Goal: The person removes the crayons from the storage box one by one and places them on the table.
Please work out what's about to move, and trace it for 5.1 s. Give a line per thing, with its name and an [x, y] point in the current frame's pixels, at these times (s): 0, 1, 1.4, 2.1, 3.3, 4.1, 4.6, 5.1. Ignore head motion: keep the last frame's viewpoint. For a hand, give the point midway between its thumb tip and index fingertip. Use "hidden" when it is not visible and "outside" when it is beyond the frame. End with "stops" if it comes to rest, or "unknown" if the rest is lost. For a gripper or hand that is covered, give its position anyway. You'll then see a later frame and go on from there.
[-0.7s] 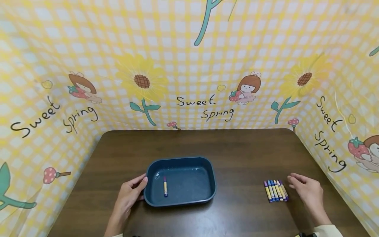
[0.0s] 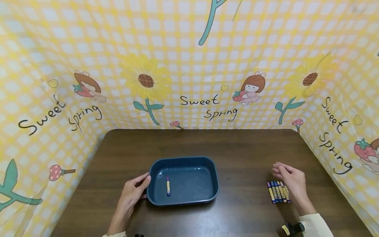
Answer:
right hand: [268, 162] [233, 152] [220, 150] [197, 151] [163, 170] [162, 177] [162, 182] [162, 185]

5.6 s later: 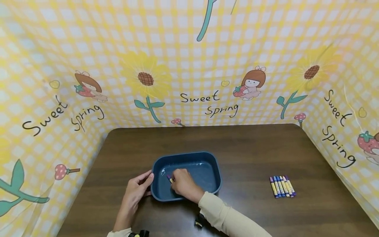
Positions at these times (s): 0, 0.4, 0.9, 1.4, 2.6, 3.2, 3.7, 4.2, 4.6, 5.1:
purple crayon with yellow wrapper: [172, 182] [172, 181] [178, 172] [187, 167] [216, 160] [231, 160] [241, 161] [256, 164] [266, 167] [275, 169]
right hand: [168, 184] [166, 180] [171, 171] [180, 165] [209, 158] [225, 158] [233, 160] [248, 162] [258, 165] [267, 168]

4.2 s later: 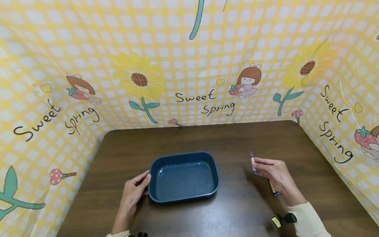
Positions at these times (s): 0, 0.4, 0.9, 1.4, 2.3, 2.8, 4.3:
purple crayon with yellow wrapper: [253, 163] [263, 166] [273, 167] [284, 170] [294, 176] [294, 180] [290, 184]
right hand: [245, 160] [255, 164] [264, 166] [275, 168] [285, 176] [284, 179] [281, 181]

